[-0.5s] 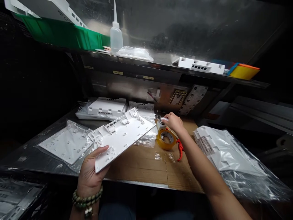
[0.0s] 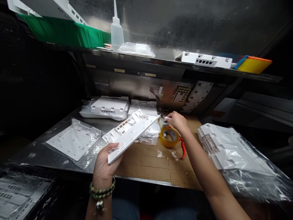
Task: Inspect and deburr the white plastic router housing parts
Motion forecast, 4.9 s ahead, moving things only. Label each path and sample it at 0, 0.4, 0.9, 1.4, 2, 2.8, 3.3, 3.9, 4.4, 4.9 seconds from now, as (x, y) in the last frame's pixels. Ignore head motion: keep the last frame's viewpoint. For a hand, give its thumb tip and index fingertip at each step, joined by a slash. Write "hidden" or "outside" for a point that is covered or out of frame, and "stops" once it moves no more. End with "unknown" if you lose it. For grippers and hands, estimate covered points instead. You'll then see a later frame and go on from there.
white plastic router housing: (130, 133) (140, 138) (147, 141) (147, 141) (135, 135) (137, 139) (132, 143) (128, 147) (138, 164) (147, 163)
small white sponge: (168, 119) (158, 145) (163, 150) (153, 159) (149, 173) (147, 174) (185, 150) (184, 150) (190, 133) (191, 136)
left hand: (118, 145)/(120, 137) (128, 149)/(132, 135) (135, 152)/(139, 138) (136, 154)/(138, 144) (135, 141)/(126, 130) (137, 144)/(125, 130) unknown
right hand: (168, 118)/(168, 118) (154, 150)/(155, 143) (158, 152)/(158, 147) (151, 161)/(153, 155) (149, 177)/(148, 170) (144, 175)/(141, 170) (181, 150)/(181, 146) (179, 151)/(177, 147) (184, 134)/(183, 130) (185, 135)/(185, 132)

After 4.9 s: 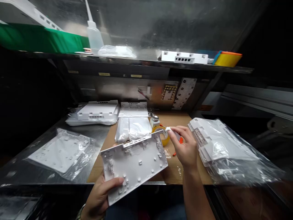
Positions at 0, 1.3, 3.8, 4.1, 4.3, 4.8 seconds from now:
white plastic router housing: (136, 164) (135, 157) hidden (91, 213) (135, 188) (180, 160)
small white sponge: (171, 131) hidden (161, 133) stops
red air blow gun: (180, 141) (180, 141) (187, 146) (181, 143) (182, 139) (182, 139)
left hand: (128, 175)/(120, 155) (115, 167)/(116, 149) unknown
right hand: (170, 131)/(169, 129) (159, 132)/(160, 130) (182, 145)/(177, 150) (174, 142)/(179, 138) (171, 166)/(157, 164) (212, 165)/(198, 158)

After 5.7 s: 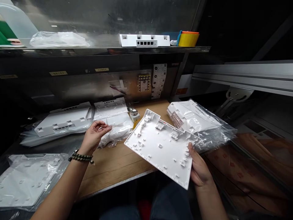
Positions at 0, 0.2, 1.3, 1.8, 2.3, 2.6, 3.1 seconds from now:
white plastic router housing: (161, 147) (160, 146) (125, 176) (122, 168) (146, 139) (156, 138) (144, 153)
clear plastic bag: (115, 129) (116, 129) (129, 141) (126, 139) (123, 133) (128, 136) (138, 154)
left hand: (111, 128)/(104, 125) (118, 130)/(114, 126) (126, 138)/(123, 135) (124, 136)/(118, 137) (112, 131)/(118, 116) (119, 133)/(125, 118) (118, 130)/(125, 116)
right hand: (187, 142)/(176, 141) (186, 142)/(176, 140) (140, 143)/(133, 140) (138, 139)/(131, 142) (164, 132)/(155, 130) (178, 137)/(173, 133) (155, 169)/(154, 155)

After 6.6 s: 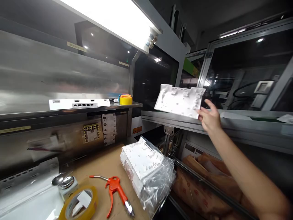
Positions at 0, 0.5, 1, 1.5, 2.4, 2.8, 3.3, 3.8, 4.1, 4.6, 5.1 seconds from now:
white plastic router housing: (180, 101) outside hidden outside hidden hidden hidden hidden hidden hidden hidden
small white sponge: (84, 199) (84, 199) (84, 199) (84, 199) (83, 198) (85, 188) (69, 181) outside outside outside hidden
right hand: (194, 107)/(204, 101) outside outside outside (80, 197)/(87, 190) (82, 191)/(85, 183) (68, 181)/(67, 180) outside outside outside unknown

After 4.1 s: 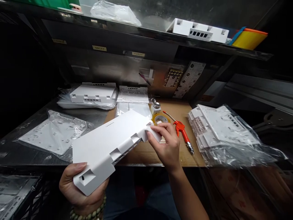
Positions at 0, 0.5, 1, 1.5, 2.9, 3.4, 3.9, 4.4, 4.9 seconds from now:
white plastic router housing: (114, 147) (115, 148) (116, 146) (117, 147) (129, 145) (135, 143) (134, 145) (137, 147) (136, 142)
small white sponge: (153, 132) (144, 143) (135, 154) (138, 153) (110, 177) (176, 156) (173, 135) (175, 136) (191, 137)
left hand: (84, 159)/(78, 140) (88, 160)/(83, 142) (94, 160)/(86, 140) (96, 160)/(91, 140) (111, 140)/(126, 131) (95, 140)/(118, 129) (58, 165)/(104, 132) (72, 164)/(112, 139) (122, 146)/(122, 140)
right hand: (149, 133)/(149, 128) (142, 141)/(142, 138) (133, 152)/(131, 149) (135, 151)/(133, 148) (118, 179)/(108, 174) (178, 153)/(174, 152) (173, 135)/(168, 133) (176, 136)/(170, 133) (193, 135)/(189, 132)

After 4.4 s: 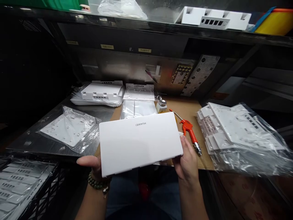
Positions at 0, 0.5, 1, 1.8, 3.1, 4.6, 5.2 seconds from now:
white plastic router housing: (140, 144) (139, 138) (155, 141) (148, 131) (123, 133) (136, 155) (144, 151)
small white sponge: (181, 135) (199, 137) (199, 139) (197, 136) (184, 148) (183, 128) (143, 125)
left hand: (79, 155)/(116, 134) (125, 142)/(126, 136) (134, 148)/(140, 143) (131, 136)/(140, 122) (92, 132)/(104, 122) (108, 148)/(107, 136) (140, 145)/(131, 125)
right hand: (182, 135)/(176, 132) (201, 135)/(197, 132) (207, 134)/(195, 135) (192, 136)/(195, 130) (181, 148)/(182, 144) (183, 127)/(182, 124) (149, 128)/(147, 122)

